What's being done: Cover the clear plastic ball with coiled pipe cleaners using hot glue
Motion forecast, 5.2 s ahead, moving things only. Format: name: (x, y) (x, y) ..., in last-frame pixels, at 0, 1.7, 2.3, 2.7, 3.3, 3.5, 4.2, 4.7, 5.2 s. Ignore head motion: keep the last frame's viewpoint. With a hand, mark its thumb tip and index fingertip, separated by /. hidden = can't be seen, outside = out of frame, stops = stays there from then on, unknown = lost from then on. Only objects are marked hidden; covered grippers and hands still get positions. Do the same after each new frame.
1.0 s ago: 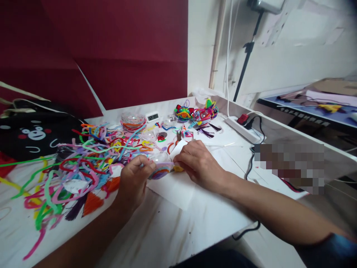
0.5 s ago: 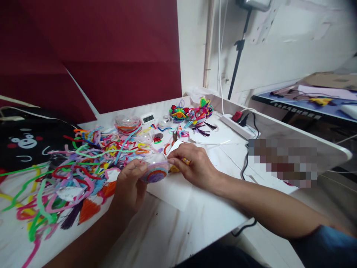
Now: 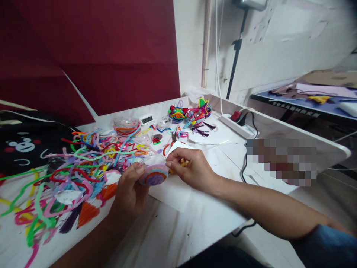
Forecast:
clear plastic ball with coiled pipe cleaners: (153, 170) (151, 171) (152, 172) (167, 178) (169, 192) (168, 190) (168, 190) (167, 187) (167, 187)
left hand: (151, 168)/(140, 174) (141, 166)/(141, 169) (142, 166)/(141, 168) (156, 170)/(158, 174) (176, 187)/(163, 188) (173, 185)/(161, 187) (175, 187)/(159, 189) (169, 182)/(158, 184) (173, 185)/(157, 186)
right hand: (166, 164)/(167, 167) (156, 178)/(171, 161) (159, 180)/(168, 164) (169, 177)/(170, 164) (168, 198)/(168, 178) (169, 193)/(166, 177) (170, 192)/(165, 178) (172, 185)/(165, 173) (172, 191)/(166, 175)

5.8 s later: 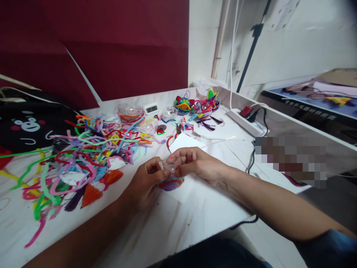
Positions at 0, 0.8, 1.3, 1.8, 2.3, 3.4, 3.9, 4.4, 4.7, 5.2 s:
clear plastic ball with coiled pipe cleaners: (170, 176) (168, 173) (167, 171) (167, 168) (167, 163) (151, 152) (148, 152) (152, 153) (154, 155) (158, 159)
yellow hot glue gun: hidden hidden hidden hidden hidden (196, 161) (199, 160) (195, 121) (202, 132) (197, 147)
left hand: (177, 173)/(162, 174) (173, 169)/(165, 168) (171, 164)/(161, 157) (165, 161)/(161, 161) (181, 181)/(168, 152) (163, 159)/(146, 142) (161, 158)/(145, 141) (163, 160)/(148, 142) (164, 162)/(151, 143) (167, 165)/(155, 146)
right hand: (175, 177)/(169, 163) (173, 187)/(165, 158) (172, 185)/(166, 155) (168, 182)/(169, 153) (167, 175)/(173, 146) (203, 166)/(205, 158) (206, 169)/(210, 163) (197, 135)/(203, 137) (194, 146)/(197, 146) (191, 161)/(192, 159)

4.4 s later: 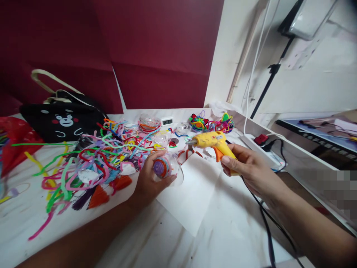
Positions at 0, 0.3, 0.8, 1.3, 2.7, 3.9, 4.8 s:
clear plastic ball with coiled pipe cleaners: (166, 165) (167, 168) (170, 173) (172, 175) (172, 175) (172, 176) (169, 171)
yellow hot glue gun: (214, 143) (218, 154) (211, 168) (206, 171) (207, 171) (208, 173) (211, 175)
left hand: (175, 175)/(164, 154) (175, 177)/(165, 155) (177, 181)/(170, 159) (179, 183)/(173, 161) (180, 183)/(173, 161) (180, 185)/(173, 162) (176, 179)/(166, 156)
right hand: (217, 158)/(220, 160) (210, 167)/(211, 167) (204, 182)/(204, 179) (205, 182)/(205, 184) (206, 182)/(208, 186) (207, 183)/(207, 185) (209, 185)/(209, 187)

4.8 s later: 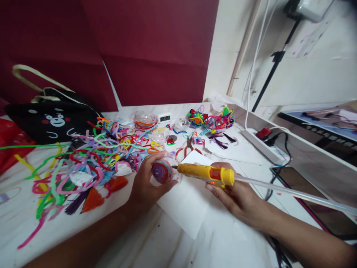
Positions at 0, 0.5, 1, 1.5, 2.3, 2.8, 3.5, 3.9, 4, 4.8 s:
clear plastic ball with coiled pipe cleaners: (166, 170) (168, 175) (169, 177) (166, 171) (167, 172) (169, 178) (168, 175) (167, 172) (166, 171) (165, 168)
yellow hot glue gun: (210, 174) (211, 174) (210, 174) (212, 176) (212, 176) (212, 176) (213, 176) (213, 177) (213, 177) (218, 157)
left hand: (174, 179)/(163, 155) (177, 183)/(169, 162) (178, 185)/(170, 163) (174, 181)/(163, 156) (175, 180)/(164, 157) (178, 185)/(172, 164) (178, 184)/(168, 161) (175, 181)/(163, 157) (174, 180)/(163, 156) (175, 177)/(162, 155)
right hand: (209, 186)/(209, 187) (209, 186)/(208, 186) (209, 187)/(208, 186) (210, 187)/(208, 186) (210, 187)/(209, 185) (210, 187)/(207, 184) (211, 187)/(209, 186) (211, 188)/(208, 185) (211, 188)/(208, 185) (207, 175)/(214, 175)

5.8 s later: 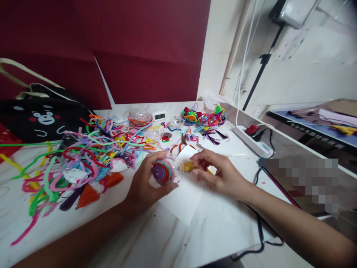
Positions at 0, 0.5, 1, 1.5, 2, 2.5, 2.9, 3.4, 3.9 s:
clear plastic ball with coiled pipe cleaners: (166, 171) (169, 178) (170, 178) (170, 179) (169, 179) (170, 180) (171, 181) (172, 180) (174, 177)
left hand: (175, 183)/(165, 158) (179, 190)/(172, 164) (180, 192)/(174, 165) (180, 192)/(174, 165) (179, 190)/(174, 166) (180, 189)/(175, 167) (179, 190)/(175, 169) (180, 192)/(176, 171) (180, 193)/(175, 167)
right hand: (193, 170)/(190, 163) (181, 185)/(172, 165) (182, 187)/(172, 169) (183, 188)/(172, 171) (187, 187)/(174, 172) (186, 188)/(175, 175) (188, 177)/(184, 164) (182, 185)/(183, 176) (184, 182)/(187, 175)

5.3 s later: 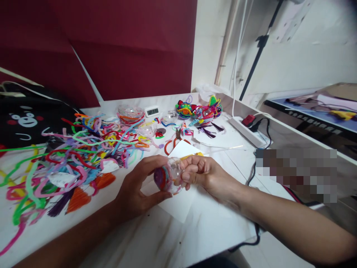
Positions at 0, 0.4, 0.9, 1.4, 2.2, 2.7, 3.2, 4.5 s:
clear plastic ball with coiled pipe cleaners: (168, 176) (168, 176) (169, 178) (168, 174) (165, 167) (170, 171) (169, 173) (170, 175)
left hand: (168, 193)/(166, 162) (170, 193)/(169, 167) (170, 192)/(168, 169) (166, 189)/(162, 157) (165, 182)/(162, 152) (167, 180)/(171, 157) (163, 173)/(174, 157) (166, 175)/(174, 158)
right hand: (175, 184)/(181, 172) (174, 183)/(180, 173) (175, 185)/(181, 173) (175, 181)/(180, 171) (178, 171)/(180, 156) (179, 162)/(181, 160) (174, 166)/(181, 163) (172, 179)/(183, 169)

